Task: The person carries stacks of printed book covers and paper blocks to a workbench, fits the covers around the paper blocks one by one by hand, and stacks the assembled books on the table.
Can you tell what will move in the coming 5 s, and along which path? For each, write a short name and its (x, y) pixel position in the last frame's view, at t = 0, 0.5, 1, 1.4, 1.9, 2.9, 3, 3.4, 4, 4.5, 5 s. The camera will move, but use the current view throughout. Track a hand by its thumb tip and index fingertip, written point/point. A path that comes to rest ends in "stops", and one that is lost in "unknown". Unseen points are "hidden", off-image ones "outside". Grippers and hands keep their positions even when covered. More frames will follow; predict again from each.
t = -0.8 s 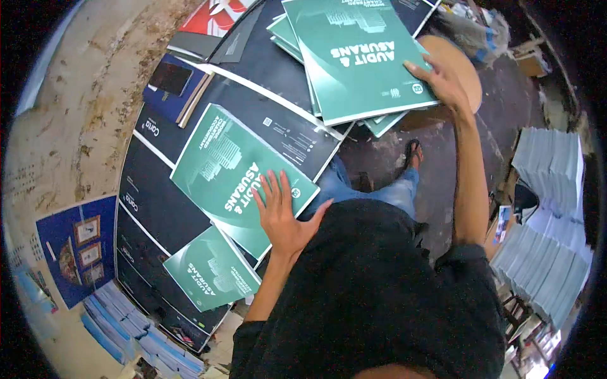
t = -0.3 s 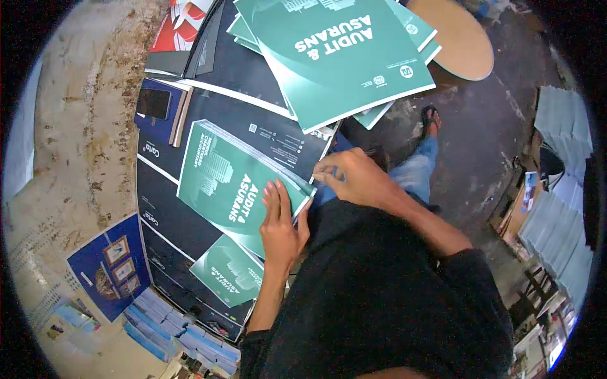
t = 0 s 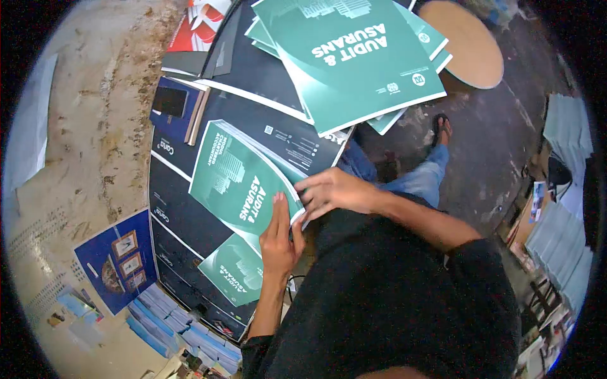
green Audit & Asurans book: (245, 188) (222, 187) (349, 40) (342, 59) stops
stack of green Audit & Asurans books: hidden (255, 188) (255, 188) (255, 188) (255, 188) (255, 188) (255, 188) (255, 188) (240, 192) (232, 192) (264, 186)
left hand: (297, 218)/(282, 196) (348, 280)/(344, 276) (326, 200)/(279, 179) (317, 205)/(291, 182) (314, 205)/(292, 180) (316, 207)/(293, 178) (313, 207)/(294, 179) (309, 207)/(294, 180) (205, 272)/(210, 257) (171, 252)/(175, 241) (215, 176)/(194, 163)
right hand: (309, 199)/(294, 195) (219, 212)/(199, 170) (401, 32)/(404, 28) (332, 179)/(325, 179) (326, 185)/(324, 183) (325, 185)/(324, 185) (327, 187)/(324, 185) (323, 200)/(324, 181) (272, 223)/(241, 217) (274, 252)/(238, 262) (326, 257)/(327, 235)

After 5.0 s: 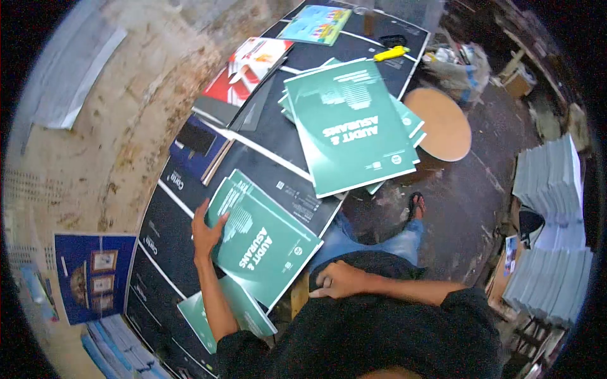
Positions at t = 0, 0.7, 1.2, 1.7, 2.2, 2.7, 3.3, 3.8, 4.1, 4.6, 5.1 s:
stack of green Audit & Asurans books: (260, 239) (273, 188) (343, 125) (338, 126) (314, 195) (258, 240) (244, 201) (243, 205) (248, 213) (247, 209) (258, 207)
left hand: (227, 214)/(208, 199) (220, 115)/(207, 113) (328, 97)/(313, 77) (328, 181)/(338, 174) (274, 225)/(271, 217) (223, 286)/(195, 271) (212, 239)/(198, 230) (216, 240)/(198, 231) (220, 249)/(207, 242) (216, 245)/(209, 242) (222, 243)/(207, 239)
right hand: (320, 294)/(321, 278) (333, 255)/(329, 239) (402, 195)/(400, 204) (375, 149)/(404, 138) (417, 207)/(389, 202) (321, 260)/(335, 191) (304, 210)/(305, 153) (298, 218)/(298, 166) (318, 217)/(325, 159) (309, 218)/(315, 164) (307, 219)/(314, 165)

